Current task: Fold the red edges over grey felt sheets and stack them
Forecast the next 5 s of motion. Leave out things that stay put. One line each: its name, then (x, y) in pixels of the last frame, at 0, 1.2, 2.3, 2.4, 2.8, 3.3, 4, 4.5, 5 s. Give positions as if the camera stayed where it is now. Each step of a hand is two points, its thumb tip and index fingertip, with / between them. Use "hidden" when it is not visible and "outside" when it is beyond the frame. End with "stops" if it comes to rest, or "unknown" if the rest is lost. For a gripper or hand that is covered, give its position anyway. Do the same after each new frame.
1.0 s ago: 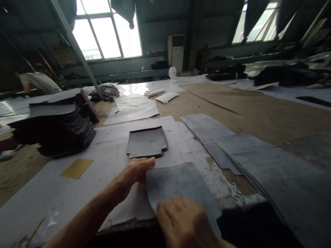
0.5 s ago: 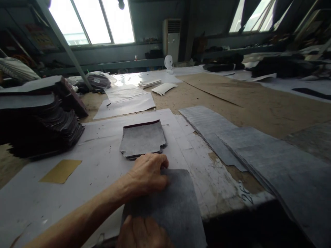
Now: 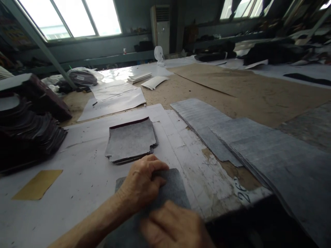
grey felt sheet with red backing: (155, 207) (164, 213) (150, 216) (152, 216) (140, 220) (136, 219) (131, 206) (130, 210) (127, 210)
left hand: (161, 178)/(170, 170) (169, 181)/(178, 176) (143, 185)/(156, 178) (143, 184)/(156, 178) (146, 185)/(155, 181) (118, 184)/(134, 180) (115, 186)/(129, 181) (101, 197)/(111, 200) (101, 199)/(105, 204)
right hand: (146, 233)/(144, 232) (194, 183)/(181, 171) (182, 186)/(166, 182) (186, 182)/(171, 179) (167, 181)/(156, 176) (168, 187)/(150, 176) (141, 184)/(132, 179) (147, 183)/(124, 177) (145, 184)/(115, 181)

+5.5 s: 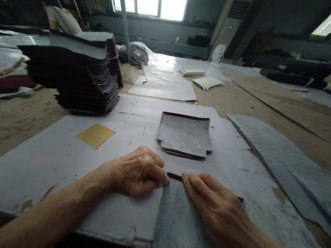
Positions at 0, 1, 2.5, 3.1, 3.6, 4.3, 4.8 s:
grey felt sheet with red backing: (192, 220) (182, 192) hidden (180, 132) stops
left hand: (155, 180)/(162, 189) (176, 173)/(172, 180) unknown
right hand: (200, 190)/(181, 177) (199, 180)/(195, 183) (221, 126)/(220, 129) outside unknown

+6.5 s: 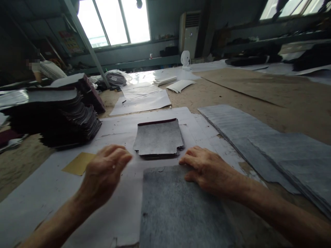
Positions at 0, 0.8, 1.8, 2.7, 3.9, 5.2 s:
grey felt sheet with red backing: (181, 207) (182, 206) (187, 208) (193, 206) (201, 207) (171, 203)
left hand: (130, 154)/(131, 157) (168, 169)/(182, 169) (162, 172)/(180, 171) (188, 169)/(201, 169) (183, 177)/(209, 169) (163, 159)/(168, 164)
right hand: (188, 175)/(181, 166) (193, 171)/(187, 168) (197, 176)/(189, 173) (224, 176)/(212, 169) (227, 191)/(208, 175) (185, 170)/(176, 171)

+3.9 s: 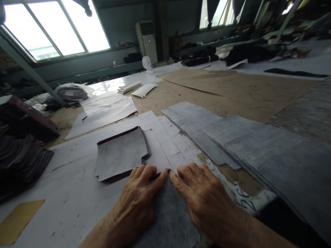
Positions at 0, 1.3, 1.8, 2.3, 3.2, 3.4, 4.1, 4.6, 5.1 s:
grey felt sheet with red backing: (165, 217) (143, 224) (142, 220) (143, 224) (140, 222) (138, 219) (137, 220) (122, 217) (116, 202)
left hand: (148, 189)/(170, 170) (120, 178)/(130, 181) (114, 189)/(122, 178) (109, 195)/(123, 188) (93, 206)/(109, 194) (84, 227)/(103, 205) (88, 245)/(105, 219) (93, 226)/(104, 210) (64, 196)/(79, 197)
right hand: (188, 188)/(170, 177) (146, 181)/(140, 185) (147, 181)/(139, 182) (149, 186)/(136, 183) (128, 192)/(115, 193) (131, 194)/(110, 195) (127, 189)/(109, 190) (118, 203)/(121, 210) (127, 170)/(136, 179)

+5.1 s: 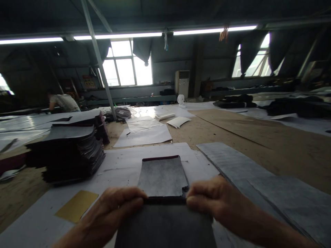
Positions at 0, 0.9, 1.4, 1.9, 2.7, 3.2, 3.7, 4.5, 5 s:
grey felt sheet with red backing: (165, 227) (161, 179) stops
grey felt sheet with red backing: (313, 217) (313, 217) (313, 217) outside outside outside outside outside outside
right hand: (188, 199)/(194, 210) (174, 155)/(177, 156) outside unknown

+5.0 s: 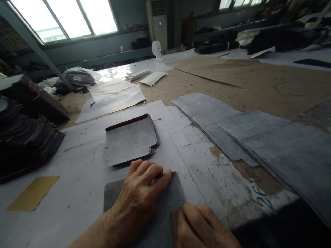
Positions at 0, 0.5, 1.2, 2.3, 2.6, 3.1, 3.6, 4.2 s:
grey felt sheet with red backing: (158, 217) (162, 221) (151, 223) (123, 226) (120, 227) (106, 223) (104, 222) (102, 219)
left hand: (161, 178)/(176, 175) (166, 185)/(176, 176) (137, 185)/(154, 179) (115, 189)/(131, 184) (114, 194)/(130, 189) (97, 196)/(112, 190) (94, 199)/(112, 187) (98, 228)/(109, 214)
right hand: (185, 225)/(174, 223) (196, 208)/(178, 207) (186, 189)/(170, 175) (159, 185)/(148, 179) (152, 189)/(139, 183) (133, 193)/(123, 189) (128, 192)/(121, 196) (132, 192)/(106, 191)

